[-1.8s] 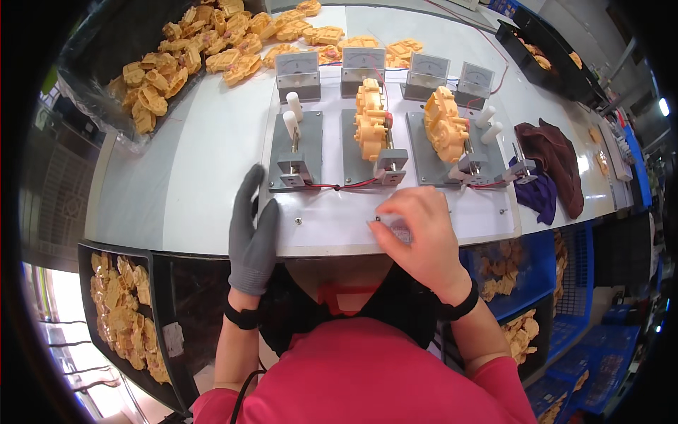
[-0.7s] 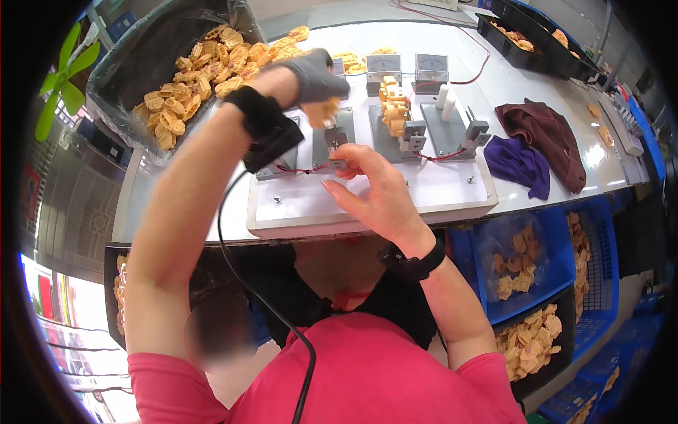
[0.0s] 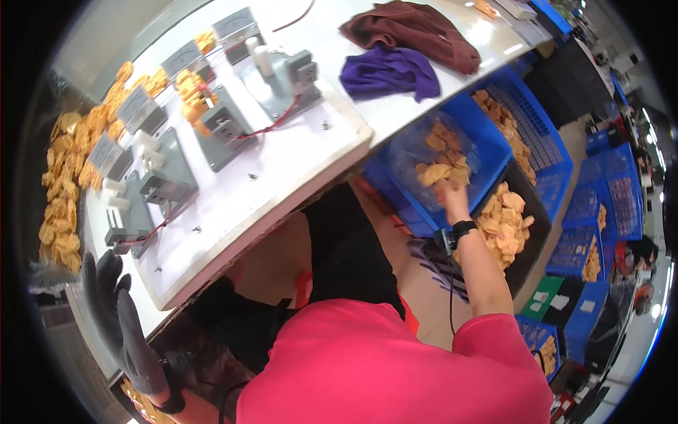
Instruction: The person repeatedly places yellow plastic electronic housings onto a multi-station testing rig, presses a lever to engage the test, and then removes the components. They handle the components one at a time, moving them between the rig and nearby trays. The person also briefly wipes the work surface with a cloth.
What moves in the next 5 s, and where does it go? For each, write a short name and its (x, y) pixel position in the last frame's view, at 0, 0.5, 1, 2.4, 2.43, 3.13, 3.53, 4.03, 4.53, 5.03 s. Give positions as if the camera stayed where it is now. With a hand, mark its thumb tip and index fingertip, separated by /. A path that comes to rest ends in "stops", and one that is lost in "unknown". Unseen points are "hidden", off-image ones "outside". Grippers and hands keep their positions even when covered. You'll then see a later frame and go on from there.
left hand: (119, 295)/(93, 252) (134, 295)/(130, 275) (149, 289)/(154, 274) (165, 277)/(156, 267) (166, 276)/(157, 266) (157, 287)/(149, 274) (154, 295)/(144, 281) stops
right hand: (439, 182)/(444, 178) (387, 164)/(382, 156) (287, 177)/(282, 169) (292, 178)/(282, 170) (292, 178)/(281, 171) (282, 173)/(279, 153) (273, 174)/(271, 167) stops

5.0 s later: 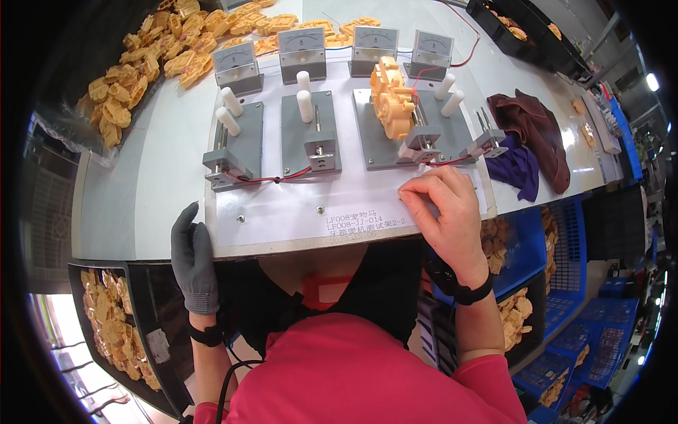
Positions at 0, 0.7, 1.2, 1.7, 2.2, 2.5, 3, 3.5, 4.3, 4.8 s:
yellow plastic housing: (392, 98) (392, 98) (405, 67) (466, 276) hidden hidden hidden hidden hidden hidden
yellow plastic housing: (196, 70) (196, 70) (196, 70) (196, 70) (196, 70) (203, 70) (177, 99) (155, 166) (184, 155) (189, 136)
grey sliding test lever: (220, 184) (220, 184) (220, 184) (220, 184) (220, 184) (220, 184) (220, 184) (232, 181) (225, 202) (221, 202)
grey sliding test lever: (426, 153) (428, 154) (427, 167) (426, 160) (424, 152) stops
left hand: (198, 228)/(193, 205) (234, 139)/(254, 53) (394, 78)/(423, 69) (389, 340)/(414, 181) (122, 136)/(118, 121) (202, 89)/(192, 63) (176, 106)/(180, 100) (124, 169)/(163, 156) (170, 182)/(182, 148) (183, 164)/(183, 129)
right hand: (407, 195)/(414, 191) (402, 182)/(423, 142) (397, 184)/(418, 154) (461, 286)/(465, 267) (489, 294)/(484, 299) (460, 275)/(461, 276) (378, 307)/(371, 285) (271, 200)/(270, 159) (249, 217)/(244, 189) (242, 222)/(235, 191)

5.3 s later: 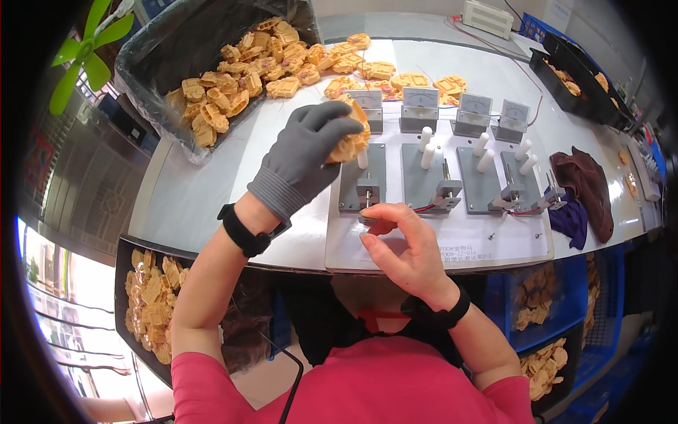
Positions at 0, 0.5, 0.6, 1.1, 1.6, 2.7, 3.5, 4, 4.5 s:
yellow plastic housing: (350, 131) (361, 155) stops
yellow plastic housing: (283, 87) (283, 87) (283, 87) (284, 92) (278, 153) (341, 148) (361, 105) (395, 92) (388, 91)
grey sliding test lever: (448, 199) (448, 199) (448, 199) (448, 199) (448, 199) (442, 203) (443, 214) stops
left hand: (335, 162)/(358, 125) (308, 161)/(319, 100) (282, 141)/(283, 99) (296, 112)/(284, 92) (290, 166)/(276, 135) (302, 123)/(331, 145) (338, 81)/(353, 106) (386, 60)/(381, 83) (380, 77)/(377, 86)
right hand: (364, 241)/(367, 215) (382, 234)/(395, 206) (378, 240)/(390, 211) (362, 260)/(359, 247) (363, 245)/(364, 238) (441, 218)/(449, 192) (439, 226)/(444, 206) (437, 229)/(441, 212) (438, 228)/(441, 212)

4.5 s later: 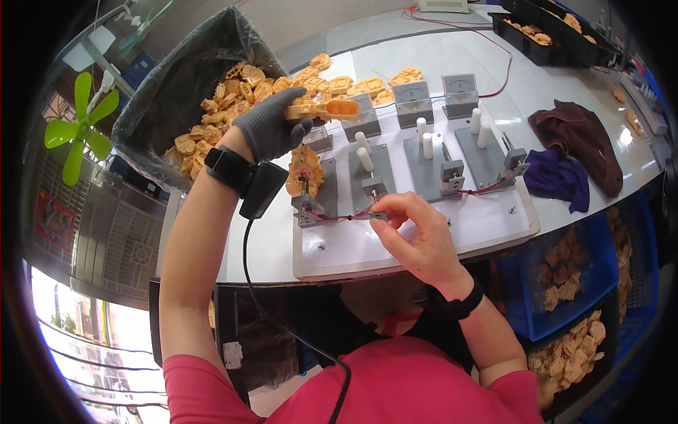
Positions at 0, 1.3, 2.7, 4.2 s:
yellow plastic housing: (322, 110) (345, 135) (364, 157) (364, 157)
yellow plastic housing: hidden hidden (296, 141) (314, 126)
grey sliding test lever: (377, 214) (379, 215) (380, 200) (380, 200)
left hand: (309, 100)/(312, 109) (347, 133)/(331, 121) (297, 155)/(293, 134) (313, 145)/(310, 115)
right hand: (377, 226)/(378, 210) (378, 226)/(380, 209) (406, 238)/(406, 216) (454, 200)/(459, 176)

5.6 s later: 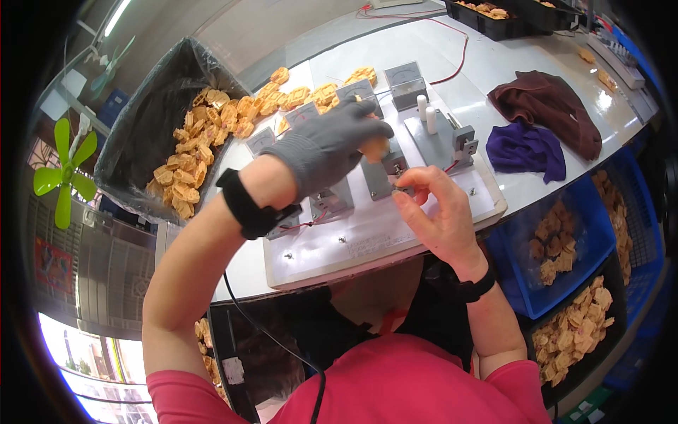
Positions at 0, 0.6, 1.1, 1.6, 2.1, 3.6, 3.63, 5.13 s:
grey sliding test lever: (403, 189) (395, 176) stops
left hand: (353, 155)/(384, 133) (229, 228)/(206, 189) (257, 263)/(253, 255) stops
right hand: (398, 199)/(402, 182) (413, 187)/(418, 182) (423, 219)/(423, 209) (424, 214)/(422, 209) (424, 212)/(424, 208) (425, 214)/(426, 206) (425, 214)/(426, 206) (378, 242)/(368, 228)

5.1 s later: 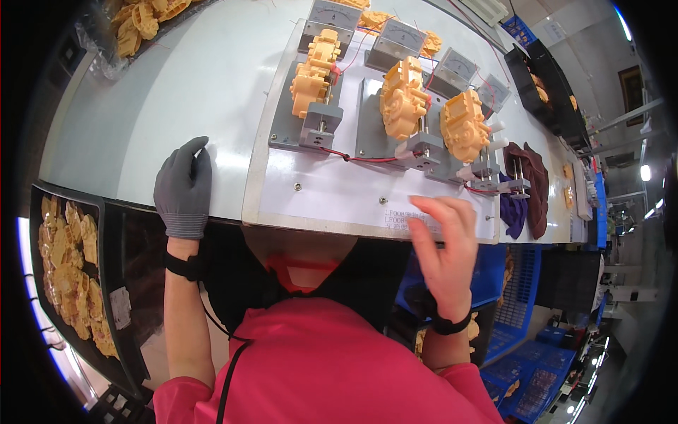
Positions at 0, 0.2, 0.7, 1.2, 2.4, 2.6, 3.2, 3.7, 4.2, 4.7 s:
brown cloth: (530, 184) (530, 184) (530, 184) (530, 184) (530, 184) (530, 184) (530, 184) (522, 177) (533, 72) outside
left hand: (201, 154)/(203, 141) (204, 154)/(206, 141) (205, 155)/(205, 141) (311, 202)/(304, 191) (325, 178)/(313, 176) (325, 181)/(318, 175) (142, 158)/(142, 145) (144, 161)/(142, 150) (144, 163)/(143, 152) (147, 159)/(147, 148)
right hand: (412, 221)/(418, 204) (390, 207)/(392, 197) (393, 203)/(396, 198) (413, 202)/(414, 192) (413, 197)/(416, 190) (421, 206)/(419, 198) (566, 128)/(566, 111) (527, 200)/(536, 188) (561, 74)/(552, 62) outside

